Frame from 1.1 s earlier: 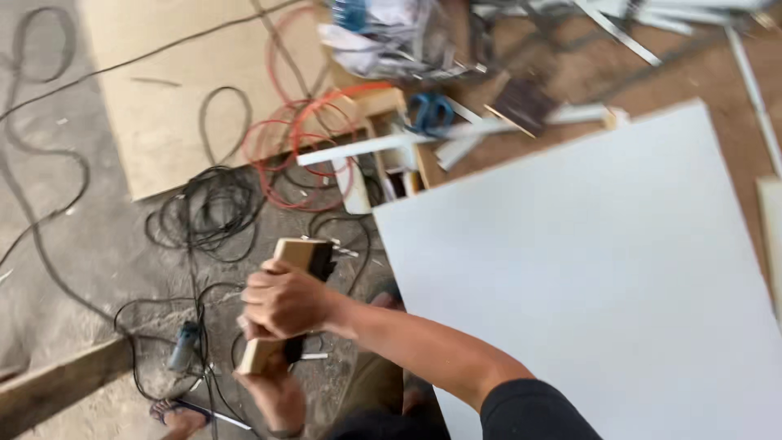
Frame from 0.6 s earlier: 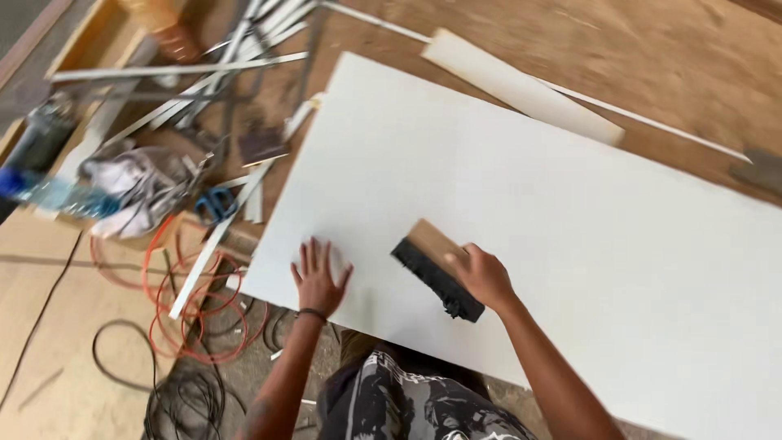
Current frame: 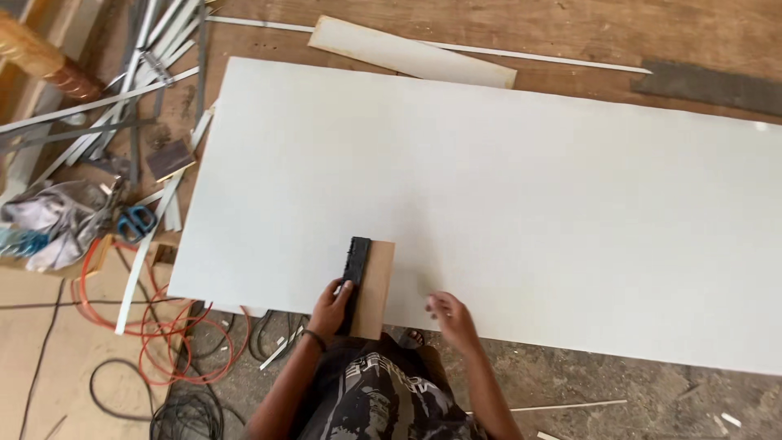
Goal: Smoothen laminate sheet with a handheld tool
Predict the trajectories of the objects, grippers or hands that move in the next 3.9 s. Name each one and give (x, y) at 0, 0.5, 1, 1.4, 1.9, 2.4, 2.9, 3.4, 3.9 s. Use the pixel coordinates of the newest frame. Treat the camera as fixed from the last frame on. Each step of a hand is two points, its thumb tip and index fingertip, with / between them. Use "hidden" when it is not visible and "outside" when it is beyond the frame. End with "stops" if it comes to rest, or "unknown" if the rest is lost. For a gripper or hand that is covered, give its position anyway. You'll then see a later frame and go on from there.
wooden smoothing block with black padded edge: (368, 287) (290, 246) (170, 137) (166, 138) hidden hidden hidden hidden hidden
left hand: (352, 282)/(355, 282) (273, 248)/(276, 245) (179, 163)/(171, 165) (308, 292)/(304, 251) (350, 328)/(379, 294) (471, 353)/(501, 315) (562, 366)/(588, 325) (673, 344)/(700, 310) (692, 339)/(718, 305)
right hand: (432, 300)/(427, 296) (381, 291)/(380, 291) (348, 282)/(355, 287) (345, 286)/(348, 290) (390, 318)/(388, 317) outside outside (613, 430)/(605, 432) (746, 356)/(770, 347)

